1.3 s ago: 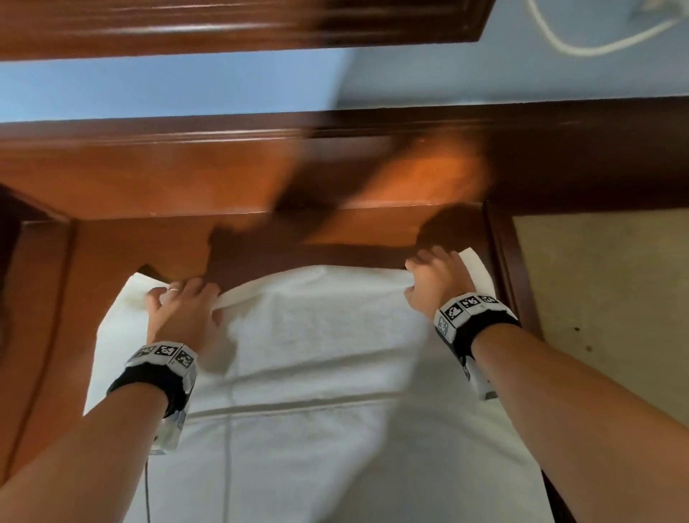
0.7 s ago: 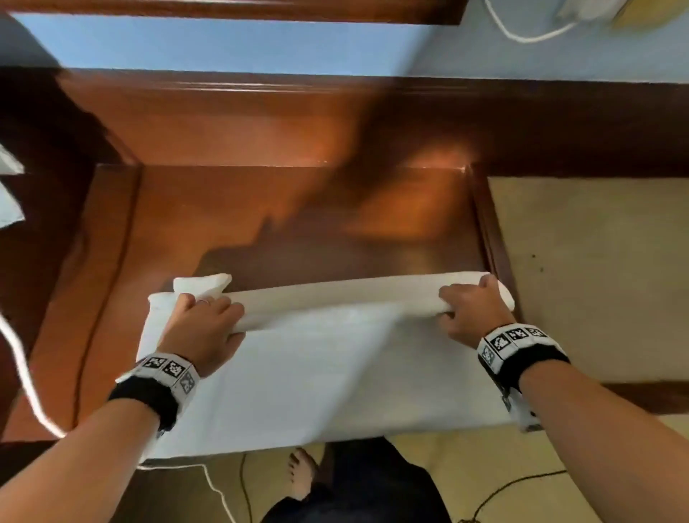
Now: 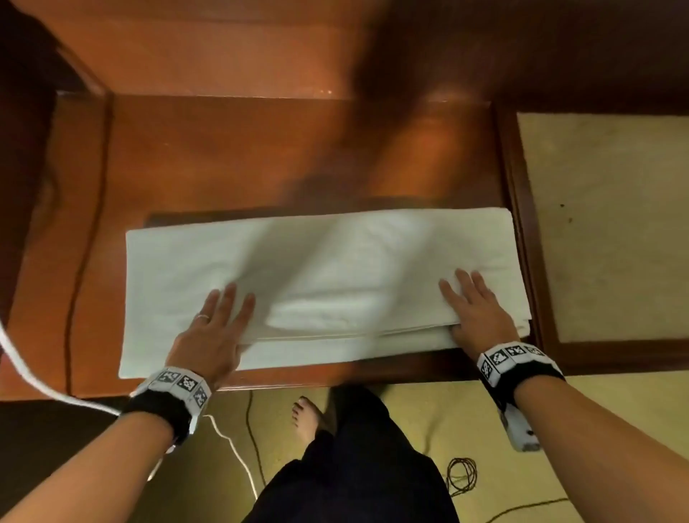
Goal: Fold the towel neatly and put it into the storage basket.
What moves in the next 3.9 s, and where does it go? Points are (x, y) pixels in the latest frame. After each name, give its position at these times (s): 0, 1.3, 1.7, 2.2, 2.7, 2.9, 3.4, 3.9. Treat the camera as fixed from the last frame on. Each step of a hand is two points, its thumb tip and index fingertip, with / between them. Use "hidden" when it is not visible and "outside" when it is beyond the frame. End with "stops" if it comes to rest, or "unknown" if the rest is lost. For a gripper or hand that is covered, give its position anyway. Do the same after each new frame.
white hotel towel with gold lettering: (326, 286) (298, 268) (298, 268) (301, 263) (318, 253) (366, 209) (386, 201) (372, 242)
left hand: (249, 340)/(245, 287) (237, 320)/(221, 296) (265, 300)/(233, 259) (288, 283)/(265, 248) (289, 272)/(266, 247) (286, 256)/(263, 241) (276, 234)/(274, 216) (293, 313)/(317, 272)
right hand: (459, 323)/(444, 277) (349, 298)/(353, 294) (331, 293)/(335, 251) (481, 267)/(498, 246) (470, 260)/(477, 253) (502, 184)/(518, 172) (448, 149)/(451, 125) (375, 318)/(368, 290)

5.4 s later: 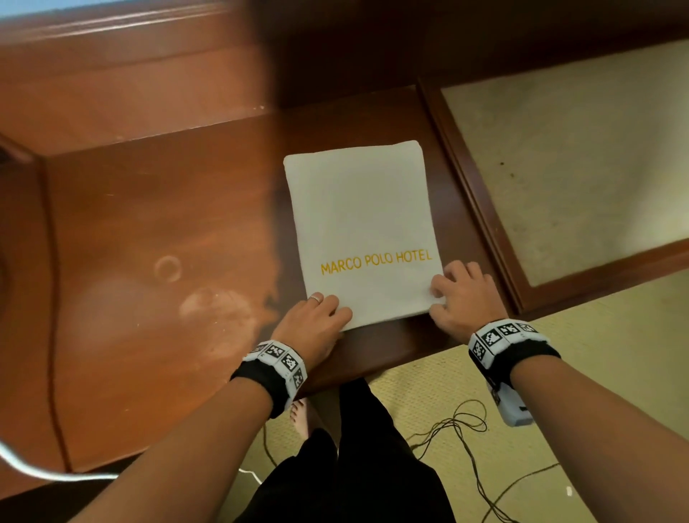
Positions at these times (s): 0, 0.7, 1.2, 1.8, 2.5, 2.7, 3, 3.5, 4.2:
white hotel towel with gold lettering: (363, 235) (361, 235) (363, 245) outside outside outside outside outside outside
left hand: (336, 339)/(338, 322) (350, 275)/(324, 268) (334, 244)/(316, 228) outside outside outside outside outside outside
right hand: (437, 308)/(442, 299) (392, 252)/(413, 256) (404, 247)/(429, 249) outside outside outside outside outside outside

